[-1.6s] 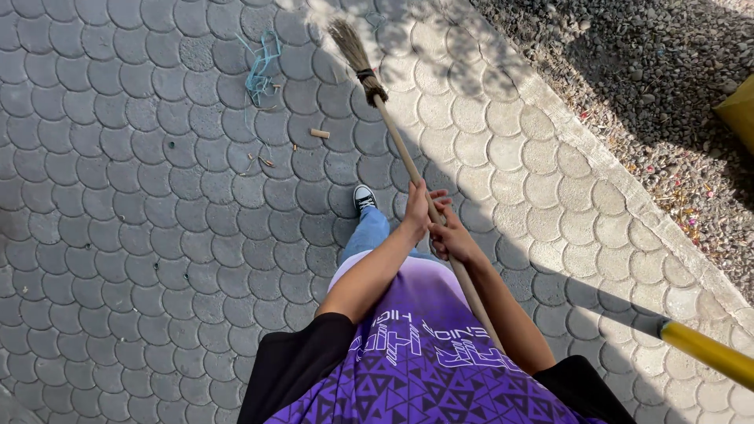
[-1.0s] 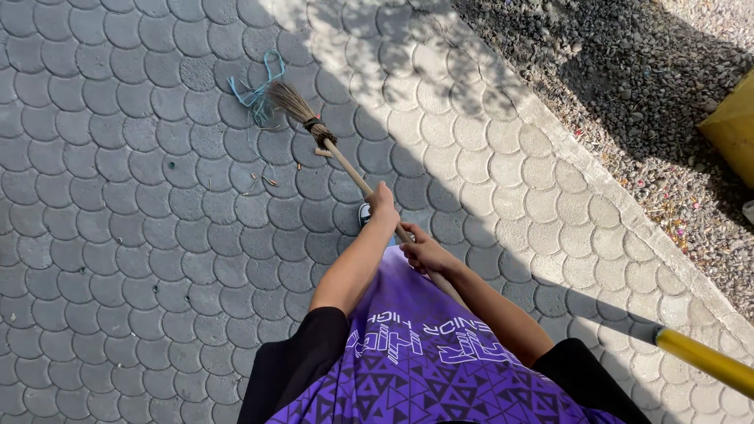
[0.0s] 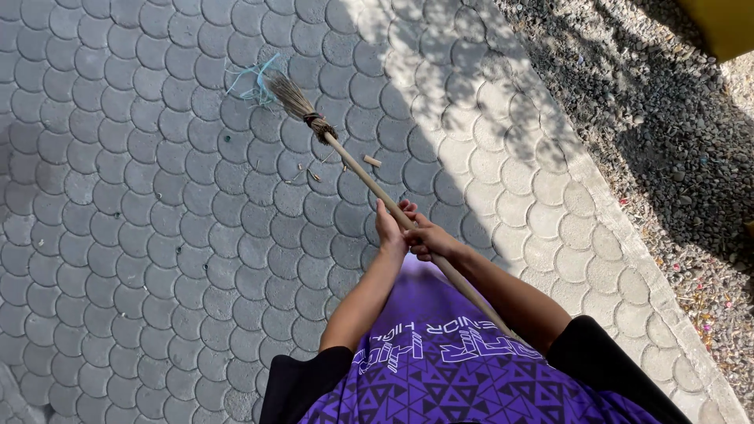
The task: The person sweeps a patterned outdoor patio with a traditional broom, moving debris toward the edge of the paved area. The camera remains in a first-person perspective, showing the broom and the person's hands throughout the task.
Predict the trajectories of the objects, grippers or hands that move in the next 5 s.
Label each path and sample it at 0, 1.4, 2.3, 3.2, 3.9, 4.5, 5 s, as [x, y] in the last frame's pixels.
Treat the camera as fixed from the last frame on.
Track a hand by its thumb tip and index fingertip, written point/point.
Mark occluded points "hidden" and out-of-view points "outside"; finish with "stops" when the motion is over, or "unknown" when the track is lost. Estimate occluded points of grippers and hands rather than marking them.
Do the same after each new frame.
wooden-handled stick broom: [371, 185] [448, 264] [436, 106] [482, 129] [500, 106] [474, 79] outside
short tan wooden piece: [372, 161] [372, 161] [372, 161] [372, 161] [372, 161] [326, 87] [303, 91]
left hand: [378, 201]/[388, 202] [450, 261]/[458, 238] [446, 84]/[445, 77] [492, 104]/[490, 99] [504, 79]/[506, 73] [483, 42]/[482, 51] outside
right hand: [407, 233]/[405, 217] [467, 231]/[479, 231] [465, 63]/[463, 68] [512, 67]/[505, 78] [533, 35]/[521, 47] [515, 8]/[524, 6] outside

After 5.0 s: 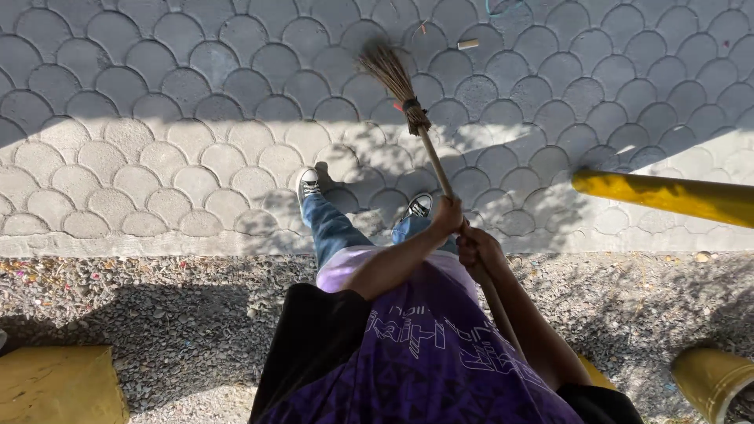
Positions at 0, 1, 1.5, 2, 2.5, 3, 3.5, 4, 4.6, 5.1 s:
wooden-handled stick broom: [441, 174] [435, 152] [501, 144] [407, 122] [591, 83] [463, 93] [525, 20] [492, 39] [433, 15] outside
tangled light-blue string: [504, 6] [504, 6] [504, 6] [504, 6] outside outside stops
left hand: [459, 199]/[458, 203] [449, 173]/[444, 171] [513, 171]/[503, 167] [415, 135]/[401, 136] [595, 113]/[577, 113] [454, 110]/[445, 108] [540, 55]/[518, 59] [510, 76]/[489, 70] [450, 39]/[428, 45] [567, 10]/[533, 15]
right hand: [466, 226]/[462, 231] [475, 200]/[465, 203] [520, 202]/[510, 197] [455, 155]/[445, 150] [628, 136]/[618, 129] [518, 126]/[503, 121] [567, 94]/[556, 90] [534, 87]/[525, 82] [488, 54]/[473, 58] [612, 20]/[593, 24]

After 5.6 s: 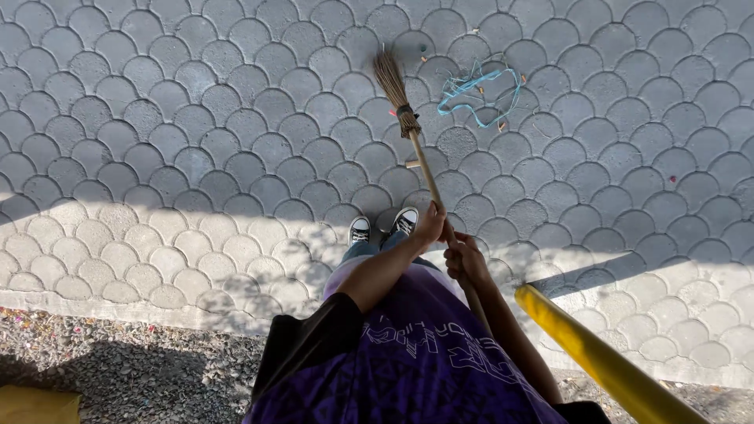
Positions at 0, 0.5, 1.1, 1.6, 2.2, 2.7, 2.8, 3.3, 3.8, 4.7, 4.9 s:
wooden-handled stick broom: [430, 181] [317, 163] [377, 148] [246, 101] [334, 93] [376, 85] [397, 81] [295, 28] [323, 21] outside outside
left hand: [445, 209]/[436, 201] [332, 173]/[323, 167] [394, 174]/[384, 159] [255, 109]/[249, 108] [344, 120]/[341, 110] [390, 116]/[385, 104] [413, 121]/[407, 109] [304, 37]/[293, 38] [329, 57]/[334, 52] [326, 40]/[334, 33] outside
right hand: [453, 244]/[453, 236] [350, 209]/[353, 195] [381, 200]/[388, 195] [263, 130]/[272, 118] [332, 144]/[343, 133] [380, 112]/[381, 110] [402, 131]/[406, 125] [306, 59]/[318, 58] [302, 61]/[314, 56] [302, 42]/[315, 33] outside

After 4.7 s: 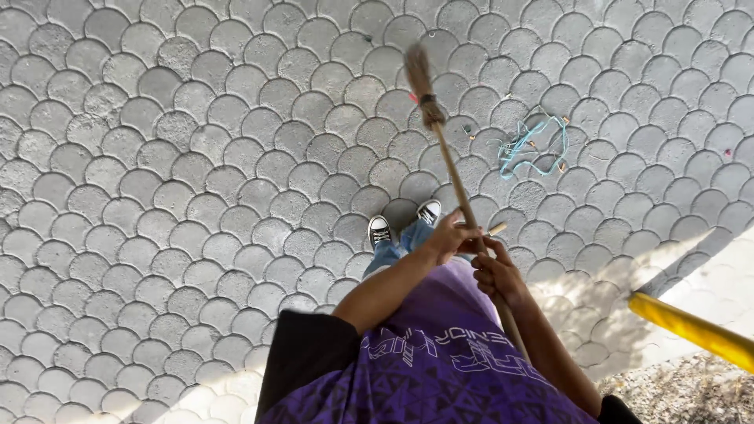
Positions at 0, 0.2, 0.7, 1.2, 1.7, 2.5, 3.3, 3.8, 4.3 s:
wooden-handled stick broom: [458, 190] [414, 160] [482, 171] [380, 136] [451, 158] [421, 141] [378, 62] [404, 22] [362, 25]
left hand: [483, 232]/[463, 207] [436, 186]/[414, 179] [499, 203]/[486, 188] [395, 145]/[376, 138] [462, 183]/[448, 170] [430, 172]/[428, 167] [388, 76]/[382, 81] [424, 64]/[409, 64] [382, 67]/[374, 47]
right hand: [483, 254]/[482, 237] [447, 215]/[445, 199] [511, 226]/[510, 214] [410, 170]/[406, 158] [460, 203]/[467, 194] [420, 181]/[426, 167] [399, 89]/[394, 80] [430, 83]/[428, 70] [373, 66]/[376, 60]

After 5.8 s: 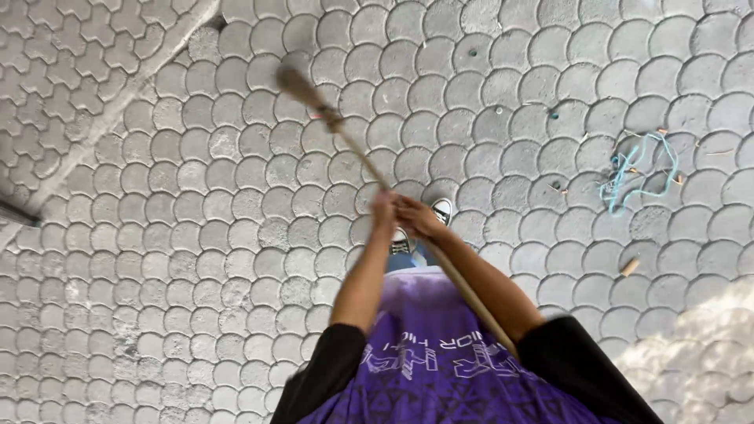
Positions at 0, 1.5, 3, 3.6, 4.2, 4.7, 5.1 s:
wooden-handled stick broom: [382, 181] [336, 117] [304, 80] [151, 20] [329, 43] outside [282, 22]
left hand: [392, 186]/[387, 180] [355, 156]/[356, 147] [325, 112]/[329, 109] [153, 20]/[161, 24] [334, 74]/[339, 78] outside [280, 50]/[293, 46]
right hand: [401, 205]/[394, 193] [347, 170]/[356, 160] [288, 110]/[303, 105] [164, 47]/[175, 36] [310, 88]/[325, 81] [177, 0]/outside [241, 50]/[266, 50]

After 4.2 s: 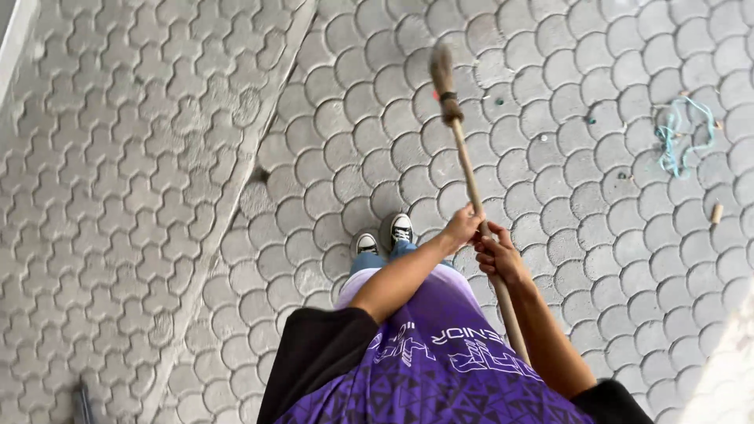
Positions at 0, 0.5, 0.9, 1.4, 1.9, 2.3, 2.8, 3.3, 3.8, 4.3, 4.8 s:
wooden-handled stick broom: [472, 191] [310, 189] [406, 186] [249, 143] [399, 158] [321, 83] [463, 99] [365, 9] outside outside outside
left hand: [489, 214]/[487, 213] [316, 189]/[317, 186] [412, 208]/[408, 195] [259, 148]/[257, 142] [408, 181]/[407, 170] [330, 93]/[328, 91] [466, 130]/[462, 122] [373, 16]/[362, 21] [429, 30]/[426, 36] [367, 19]/[369, 22] outside
right hand: [484, 237]/[488, 225] [325, 213]/[323, 198] [401, 230]/[412, 217] [256, 166]/[258, 151] [388, 189]/[399, 179] [332, 111]/[338, 96] [454, 124]/[463, 119] [369, 35]/[377, 27] [413, 13]/[424, 16] outside outside

